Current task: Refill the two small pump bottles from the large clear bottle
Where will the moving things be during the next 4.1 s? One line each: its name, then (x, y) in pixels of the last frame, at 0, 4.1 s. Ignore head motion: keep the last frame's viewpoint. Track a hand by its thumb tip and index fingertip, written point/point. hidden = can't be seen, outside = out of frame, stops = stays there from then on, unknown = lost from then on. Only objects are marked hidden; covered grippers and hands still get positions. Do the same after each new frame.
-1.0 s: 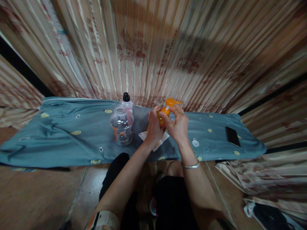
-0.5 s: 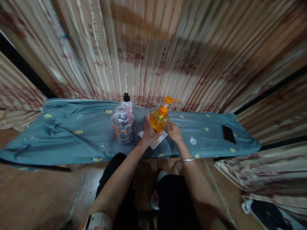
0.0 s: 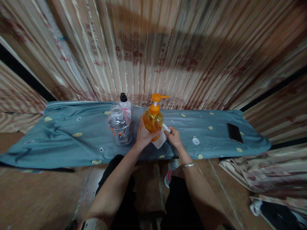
orange pump bottle: (153, 120) (160, 127)
white paper tissue: (161, 138) (165, 145)
left hand: (160, 131)/(147, 115) (163, 144)/(153, 122)
right hand: (163, 131)/(165, 132) (160, 125)/(159, 126)

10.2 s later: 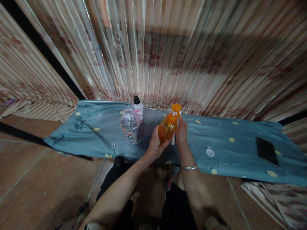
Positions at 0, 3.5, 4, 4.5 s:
orange pump bottle: (168, 127) (158, 121) (162, 124) hidden
white paper tissue: (174, 135) (159, 152) (166, 147) (179, 122)
left hand: (170, 141)/(160, 125) (167, 131)/(156, 121) (169, 134)/(159, 123) unknown
right hand: (178, 114)/(171, 119) (159, 135)/(155, 131) (169, 125)/(164, 127) (178, 117)/(171, 117)

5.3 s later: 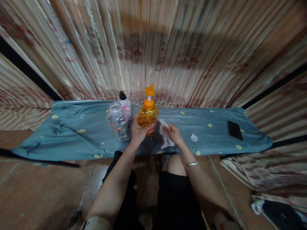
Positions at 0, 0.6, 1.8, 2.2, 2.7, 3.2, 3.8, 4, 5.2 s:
orange pump bottle: hidden (152, 113) (185, 108) (189, 111) (187, 112) stops
white paper tissue: (166, 135) (155, 135) (155, 135) (155, 135) (155, 135) (155, 135) (155, 135) (155, 135) (161, 139)
small clear bottle with pink label: (126, 108) (126, 108) (126, 108) (126, 108) (126, 108) (126, 108) (126, 108) (126, 108) (147, 130)
black bottle cap: (122, 96) (122, 96) (122, 96) (122, 96) (122, 96) (122, 96) (122, 96) (122, 96) (149, 113)
right hand: (163, 125)/(162, 129) (149, 131)/(162, 110) (174, 118)/(188, 106) (178, 121)/(192, 110) (177, 125)/(195, 118) (162, 126)/(166, 116) (137, 117)/(143, 105) (125, 109)/(132, 94) (158, 131)/(159, 129)

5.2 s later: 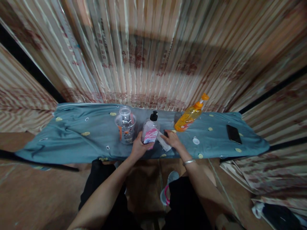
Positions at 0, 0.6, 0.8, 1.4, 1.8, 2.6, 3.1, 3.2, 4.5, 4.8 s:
white paper tissue: (164, 142) (161, 141) (157, 138) (164, 141) stops
right hand: (162, 135)/(162, 132) (160, 135)/(157, 132) (158, 140)/(156, 135) (158, 129)/(160, 122) (152, 120)/(157, 119) (155, 121)/(157, 118) (154, 122)/(154, 117) (154, 122)/(154, 116) (154, 119)/(159, 118) (154, 119)/(159, 115)

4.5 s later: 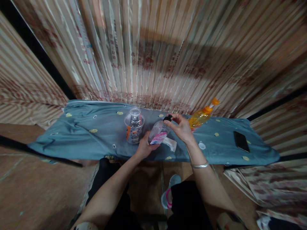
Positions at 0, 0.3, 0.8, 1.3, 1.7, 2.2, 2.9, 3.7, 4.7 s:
small clear bottle with pink label: (158, 133) (158, 133) (159, 132) (158, 132) (158, 130) (166, 137) (176, 127) (171, 130) (173, 130)
black bottle cap: (168, 119) (168, 118) (168, 118) (185, 119) (195, 145) stops
large clear bottle: (134, 127) (134, 127) (134, 127) (134, 127) (134, 127) (134, 127) (134, 127) (140, 125) (138, 115)
left hand: (159, 145)/(154, 134) (159, 144)/(154, 135) (159, 144)/(154, 134) (159, 144)/(154, 133) (160, 143)/(153, 133) (170, 152)/(164, 137) (132, 139)/(121, 128) (142, 144)/(132, 132) (134, 139)/(125, 126)
right hand: (163, 121)/(167, 120) (163, 121)/(167, 117) (163, 121)/(167, 116) (180, 122)/(181, 120) (193, 146)/(192, 142) (162, 158)/(161, 142) (168, 138)/(173, 132) (166, 142)/(170, 136) (166, 141)/(170, 137)

